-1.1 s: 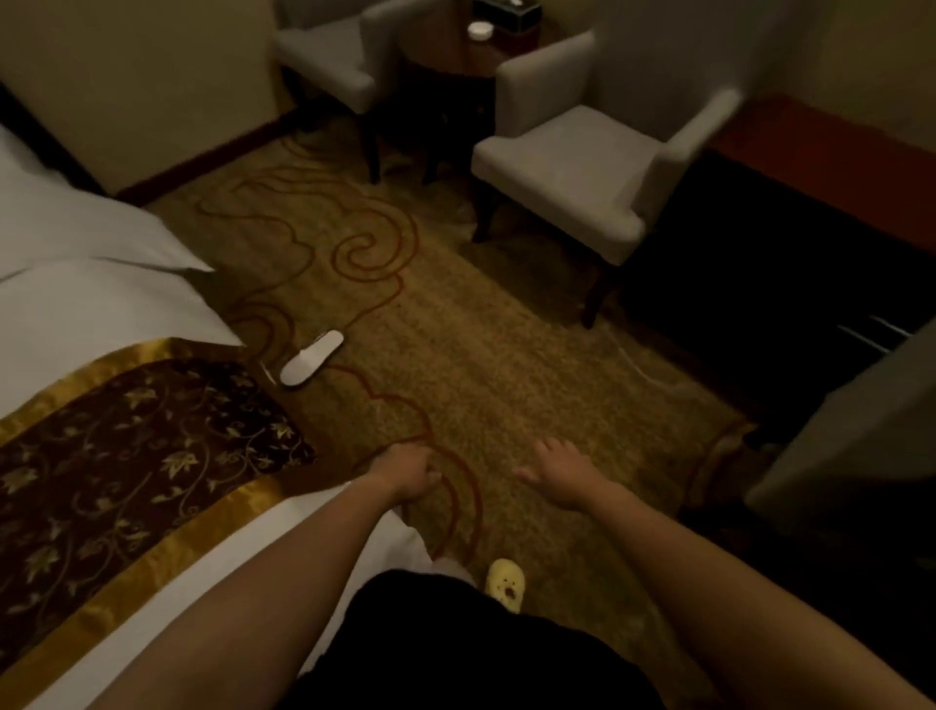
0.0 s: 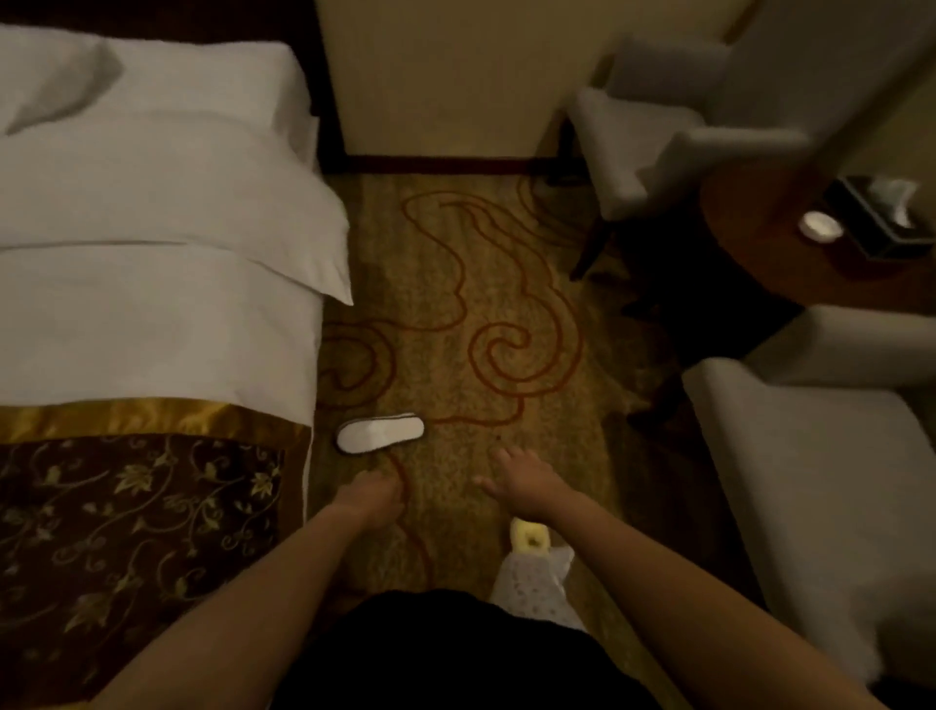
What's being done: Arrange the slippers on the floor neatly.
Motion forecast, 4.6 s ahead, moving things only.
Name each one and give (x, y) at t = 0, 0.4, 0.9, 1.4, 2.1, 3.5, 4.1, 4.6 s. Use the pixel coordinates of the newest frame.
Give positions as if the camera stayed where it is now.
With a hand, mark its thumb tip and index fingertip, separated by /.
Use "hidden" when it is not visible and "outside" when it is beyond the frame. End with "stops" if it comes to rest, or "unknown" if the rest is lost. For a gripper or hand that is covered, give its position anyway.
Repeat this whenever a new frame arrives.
white slipper: (380, 432) (380, 432) (380, 432) (380, 432) (381, 428) (380, 397) stops
white slipper: hidden hidden hidden hidden hidden (387, 430) (379, 438) (375, 451)
left hand: (405, 500)/(398, 494) (403, 388)/(394, 397) (412, 367)/(401, 374) (394, 412)/(381, 421) (388, 435)/(376, 447) (365, 458)/(358, 468) (371, 477)/(363, 483) (392, 475)/(379, 488)
right hand: (474, 478)/(492, 448) (443, 347)/(441, 334) (415, 325)/(413, 323) (395, 400)/(391, 392) (390, 431)/(378, 415) (376, 441)/(375, 444) (362, 430)/(346, 419) (380, 459)/(366, 448)

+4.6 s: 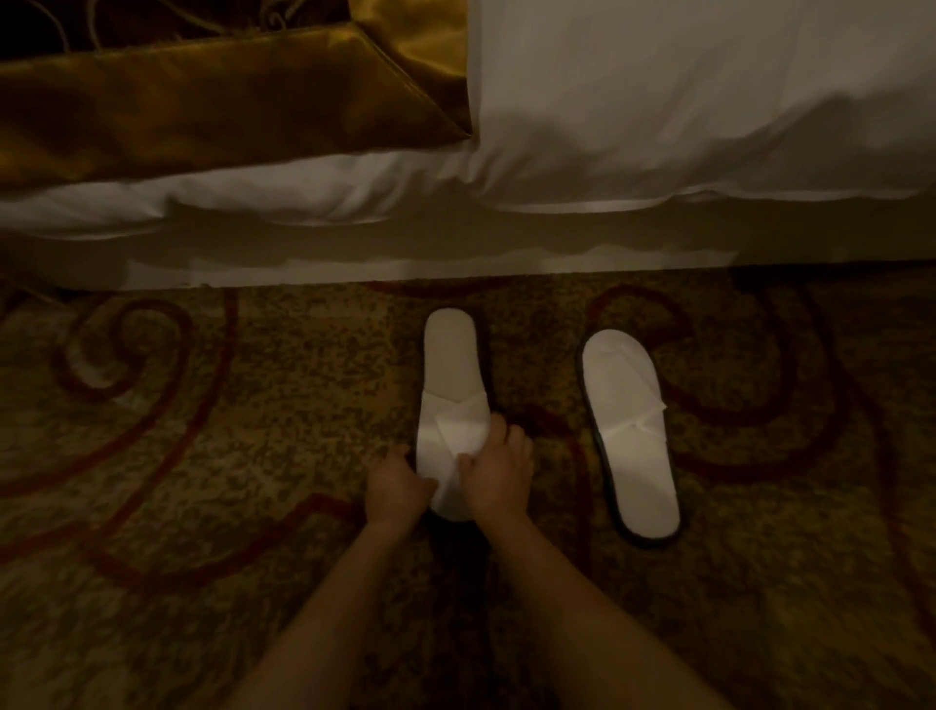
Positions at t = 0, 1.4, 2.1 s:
white slipper: (632, 435) (531, 401) (559, 394)
white slipper: (453, 411) (479, 437) (479, 437)
left hand: (431, 479)/(408, 450) (450, 354)/(439, 350) (533, 443)/(505, 405)
right hand: (467, 446)/(497, 409) (533, 447)/(531, 349) (591, 407)/(593, 401)

